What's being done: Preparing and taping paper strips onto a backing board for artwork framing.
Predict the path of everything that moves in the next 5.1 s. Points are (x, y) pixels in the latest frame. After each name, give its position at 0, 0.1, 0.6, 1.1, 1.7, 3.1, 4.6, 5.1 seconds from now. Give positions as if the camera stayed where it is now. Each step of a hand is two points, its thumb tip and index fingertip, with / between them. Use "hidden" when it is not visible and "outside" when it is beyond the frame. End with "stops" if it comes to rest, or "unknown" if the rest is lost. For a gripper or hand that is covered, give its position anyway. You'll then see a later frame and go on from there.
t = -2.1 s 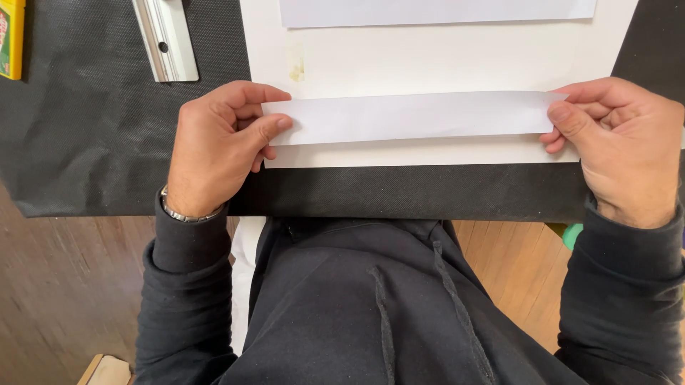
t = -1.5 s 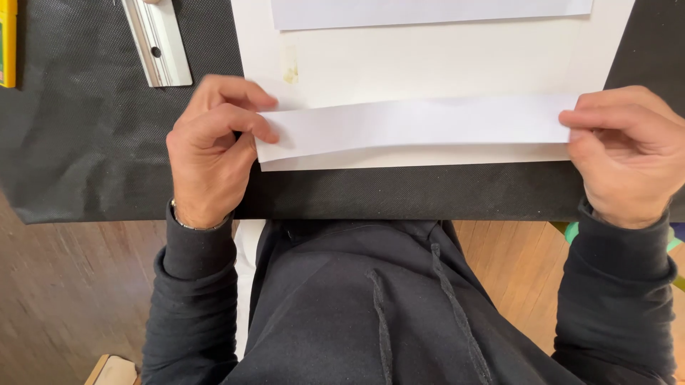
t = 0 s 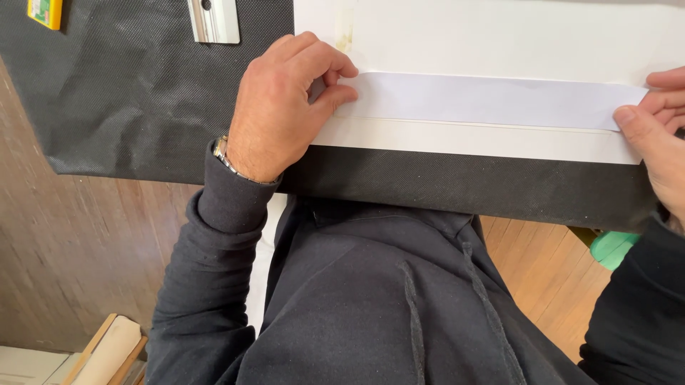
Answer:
left hand: (349, 90)/(344, 73) (351, 89)/(346, 72) (362, 87)/(354, 76) (362, 87)/(353, 74) (356, 92)/(353, 58) (353, 116)/(336, 61) (379, 147)/(353, 69) (378, 146)/(351, 70)
right hand: (630, 119)/(650, 101) (628, 122)/(647, 104) (632, 109)/(673, 85) (628, 117)/(654, 96) (618, 118)/(648, 93) (682, 115)/outside (658, 132)/(653, 112) (660, 132)/(654, 114)

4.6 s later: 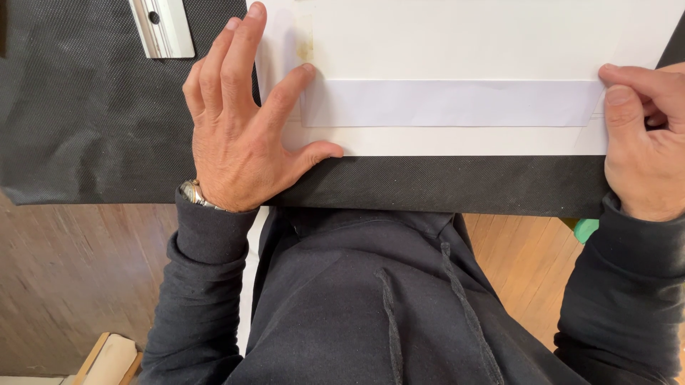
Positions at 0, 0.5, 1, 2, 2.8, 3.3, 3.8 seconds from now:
white paper strip: (449, 104) (450, 102) (449, 103) (450, 102) (469, 100) (587, 30) (587, 30)
left hand: (342, 149)/(306, 71) (341, 148)/(305, 73) (342, 147)/(303, 76) (316, 125)/(304, 78) (312, 128)/(306, 78) (322, 137)/(290, 73) (343, 138)/(337, 67)

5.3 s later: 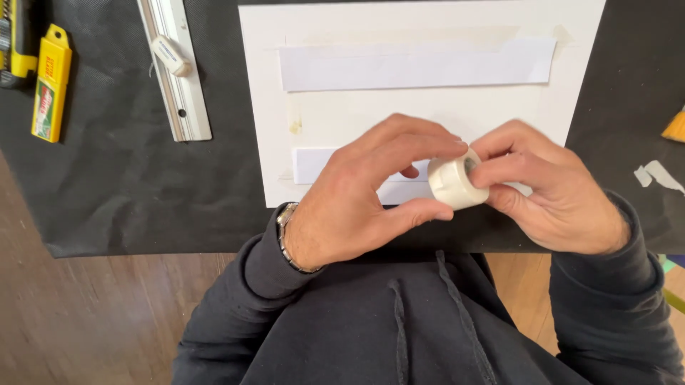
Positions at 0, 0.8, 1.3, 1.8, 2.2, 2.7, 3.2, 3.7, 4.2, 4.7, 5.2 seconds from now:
roll of white tape: (458, 180) (453, 163) (450, 165) (449, 150) (435, 158) (429, 158) (430, 153) (431, 158) (435, 163) stops
left hand: (450, 221)/(461, 149) (438, 190)/(439, 150) (426, 178)/(427, 159) (442, 197)/(438, 159) (416, 175)/(431, 135) (409, 177)/(426, 139) (412, 174)/(428, 136) (406, 175)/(425, 140) (412, 178)/(434, 149) (417, 180)/(432, 144) (422, 181)/(432, 143)
right hand: (480, 193)/(473, 179) (463, 184)/(490, 133) (461, 189)/(482, 131) (475, 166)/(491, 118) (475, 172)/(463, 130) (468, 163)/(467, 161) (473, 160)/(499, 123) (463, 159)/(467, 151) (448, 184)/(471, 161) (454, 172)/(468, 161) (452, 178)/(466, 164)

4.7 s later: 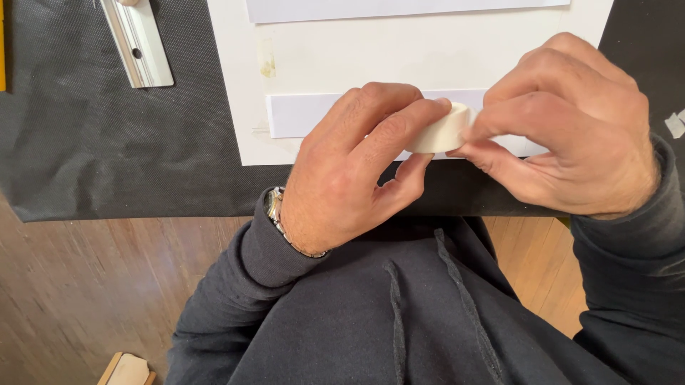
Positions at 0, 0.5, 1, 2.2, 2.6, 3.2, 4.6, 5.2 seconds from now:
roll of white tape: (441, 128) (441, 130) (435, 134) (439, 120) (449, 134) (527, 161) outside outside
length of white tape: hidden hidden hidden hidden hidden (385, 157) outside outside
left hand: (419, 152)/(434, 107) (424, 153)/(434, 107) (418, 155)/(432, 107) (420, 152)/(417, 101) (411, 138)/(390, 128) (283, 153)/(275, 154) outside unknown
right hand: (463, 143)/(479, 129) (460, 149)/(476, 132) (493, 135)/(471, 126) (453, 136)/(473, 90) (425, 172)/(449, 98) (492, 165)/(499, 141) outside outside

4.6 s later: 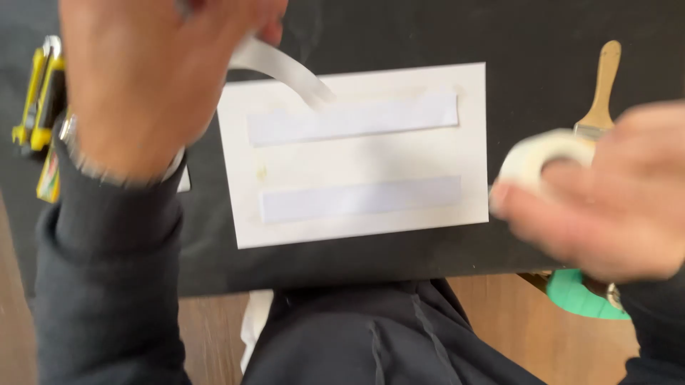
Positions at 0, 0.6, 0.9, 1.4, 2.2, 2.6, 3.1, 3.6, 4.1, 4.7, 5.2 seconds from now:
roll of white tape: (548, 171) (537, 67) (564, 38) (564, 38) hidden hidden hidden hidden hidden hidden hidden
length of white tape: (280, 64) (249, 114) (286, 71) (364, 88) (350, 98) (364, 99) (353, 190) (358, 205) (358, 202) (352, 196) (352, 192)
left hand: (248, 23)/(273, 22) (258, 50)/outside (268, 84)/(242, 29) (333, 82)/(338, 65) (228, 112)/(199, 105) (216, 126)/(197, 129) (269, 201)/(254, 207) (279, 208)/(267, 210) (281, 207)/(267, 206) (283, 193)/(266, 200) (284, 189)/(266, 196)
right hand: (514, 208)/(508, 195) (541, 82)/(540, 65) (524, 91)/(560, 37) (546, 70)/(586, 26) (410, 127)/(417, 109) (419, 104)/(420, 97) (421, 180)/(418, 163) (419, 189)/(425, 180) (416, 186)/(423, 177) (402, 179)/(425, 162) (401, 174)/(421, 160)

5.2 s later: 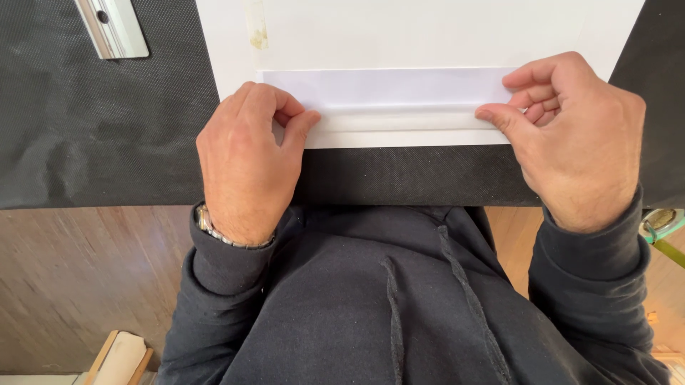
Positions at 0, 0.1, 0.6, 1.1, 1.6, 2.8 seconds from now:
left hand: (311, 109)/(286, 117) (311, 108)/(287, 115) (310, 110)/(287, 115) (306, 108)/(278, 113) (277, 117)/(239, 102) (277, 129)/(249, 104)
right hand: (483, 102)/(521, 82) (482, 104)/(517, 79) (481, 107)/(515, 80) (482, 107)/(532, 78) (467, 116)/(518, 50) (540, 122)/(591, 63)

